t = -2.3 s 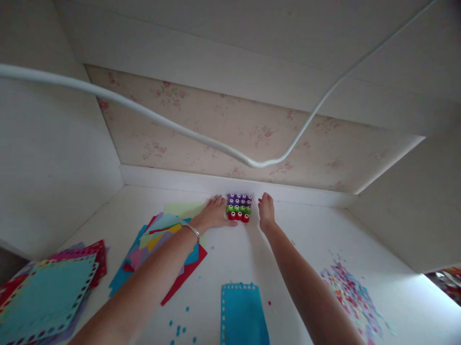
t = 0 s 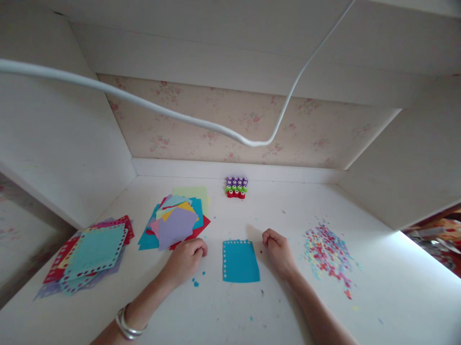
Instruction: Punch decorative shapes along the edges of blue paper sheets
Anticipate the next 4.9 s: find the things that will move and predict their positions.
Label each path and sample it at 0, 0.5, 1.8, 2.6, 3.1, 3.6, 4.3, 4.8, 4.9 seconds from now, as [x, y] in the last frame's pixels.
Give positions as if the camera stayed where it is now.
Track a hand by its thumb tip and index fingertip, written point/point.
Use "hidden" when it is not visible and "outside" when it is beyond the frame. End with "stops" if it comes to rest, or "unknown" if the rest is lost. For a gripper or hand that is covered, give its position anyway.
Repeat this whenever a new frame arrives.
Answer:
small red craft punch: [242, 195] [242, 195] [242, 195] [242, 195] [242, 195] [242, 195] [219, 259] [216, 258] [216, 256]
left hand: [200, 249]/[205, 257] [199, 249]/[204, 258] [199, 249]/[205, 257] [198, 249]/[205, 255] [225, 278]/[232, 273] [223, 274]/[231, 267] [219, 271]/[223, 253] [218, 262]/[219, 250] [217, 261]/[219, 248]

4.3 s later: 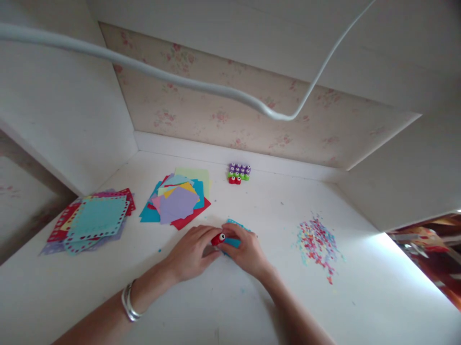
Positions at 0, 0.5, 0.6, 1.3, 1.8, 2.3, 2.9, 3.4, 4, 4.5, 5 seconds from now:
left hand: [218, 248]/[223, 233] [217, 241]/[219, 230] [216, 240]/[219, 228] [214, 236]/[216, 227] [214, 236]/[216, 228] [215, 238]/[218, 229] [216, 240]/[218, 230] [214, 239]/[218, 231] [214, 238]/[218, 229] [213, 238]/[217, 229] [215, 232]/[216, 226]
right hand: [222, 244]/[221, 230] [241, 232]/[243, 220] [244, 230]/[243, 223] [244, 224]/[247, 226] [242, 227]/[247, 229] [243, 228]/[246, 230] [242, 241]/[245, 223] [237, 253]/[234, 239] stops

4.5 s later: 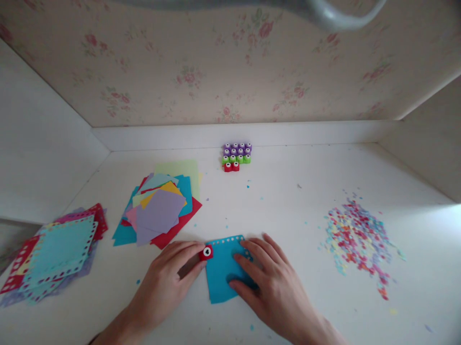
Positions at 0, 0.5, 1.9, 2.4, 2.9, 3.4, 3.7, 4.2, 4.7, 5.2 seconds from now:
blue paper sheet with punched edges: [228, 268] [229, 278] [228, 294] [227, 319] [226, 294] [225, 255] stops
small red craft punch: [206, 253] [206, 256] [184, 262] [218, 288] [278, 222] [301, 198] [300, 200] stops
small red craft punch: [236, 167] [236, 167] [236, 167] [236, 167] [236, 167] [236, 167] [236, 167] [238, 171] [236, 194] [216, 266]
left hand: [202, 260]/[206, 246] [199, 257]/[203, 245] [186, 256]/[191, 255] [215, 280]/[221, 258] [214, 277]/[222, 267] [224, 282]/[229, 263] [220, 280]/[226, 264] [219, 278]/[227, 265] [212, 273]/[218, 257] [217, 278]/[222, 262]
right hand: [233, 280]/[233, 259] [233, 284]/[232, 261] [233, 288]/[233, 263] [236, 295]/[229, 261] [282, 225]/[279, 214] [302, 198]/[305, 194] [269, 190]/[269, 180] [239, 176]/[235, 170] [234, 202]/[233, 187] [215, 287]/[218, 247]

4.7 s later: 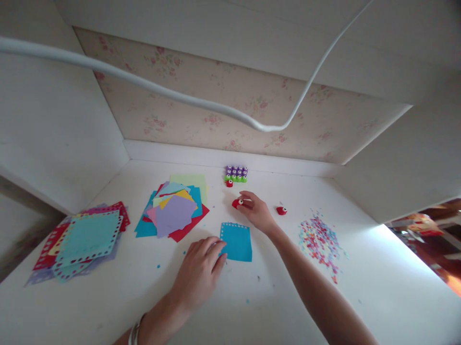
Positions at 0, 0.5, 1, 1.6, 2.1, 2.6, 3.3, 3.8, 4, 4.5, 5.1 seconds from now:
small red craft punch: [237, 203] [225, 252] [220, 247] [218, 242] stops
left hand: [224, 254]/[227, 244] [227, 258]/[231, 246] [223, 251]/[224, 240] [220, 246]/[222, 236] [221, 246]/[222, 237] [221, 248]/[224, 238] [220, 248]/[224, 239] [220, 249]/[224, 240] [221, 249]/[223, 239] [220, 248]/[223, 239] [217, 246]/[220, 237]
right hand: [238, 207]/[237, 197] [230, 256]/[230, 234] [247, 238]/[246, 225] [248, 234]/[247, 236] stops

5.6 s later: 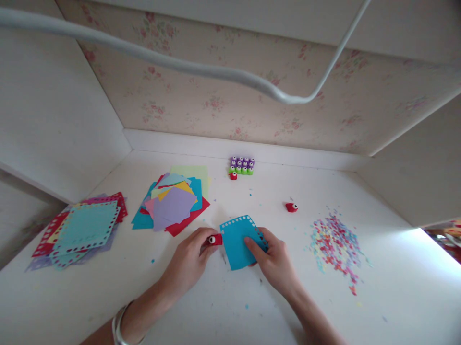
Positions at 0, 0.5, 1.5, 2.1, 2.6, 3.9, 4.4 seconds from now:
blue paper sheet with punched edges: [241, 242] [240, 242] [235, 250] [234, 251] [235, 251] [236, 254] [239, 253]
small red craft punch: [215, 240] [215, 241] [217, 242] [218, 239] [218, 239] [208, 246] [265, 235]
left hand: [216, 245]/[219, 236] [216, 245]/[219, 236] [217, 248]/[218, 238] [217, 247]/[219, 238] [221, 238]/[222, 236] [209, 249]/[214, 240] [228, 258]/[231, 245]
right hand: [247, 236]/[247, 237] [246, 236]/[246, 238] [241, 258]/[237, 242] [242, 259]/[237, 243] [242, 259]/[237, 243] [242, 258]/[239, 240] [270, 238]/[266, 230]

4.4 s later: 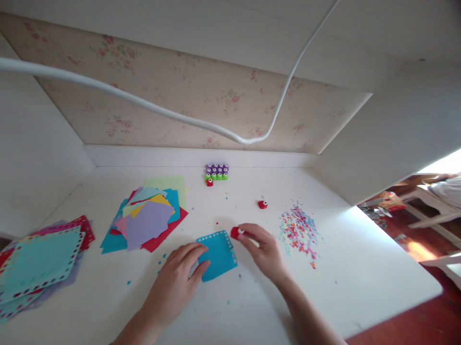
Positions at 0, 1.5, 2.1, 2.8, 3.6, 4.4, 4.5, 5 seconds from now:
blue paper sheet with punched edges: [217, 255] [218, 247] [220, 251] [219, 253] [226, 244] [224, 249] stops
small red craft punch: [237, 233] [260, 206] stops
small red craft punch: [210, 182] [210, 182] [208, 185] [200, 257] stops
left hand: [207, 261]/[209, 249] [208, 270]/[216, 260] [211, 272]/[218, 262] [201, 261]/[205, 251] stops
right hand: [243, 235]/[239, 229] [238, 201]/[234, 197] [208, 184]/[204, 183] [213, 248]/[211, 230] [235, 235]/[238, 237] [232, 238]/[234, 240] stops

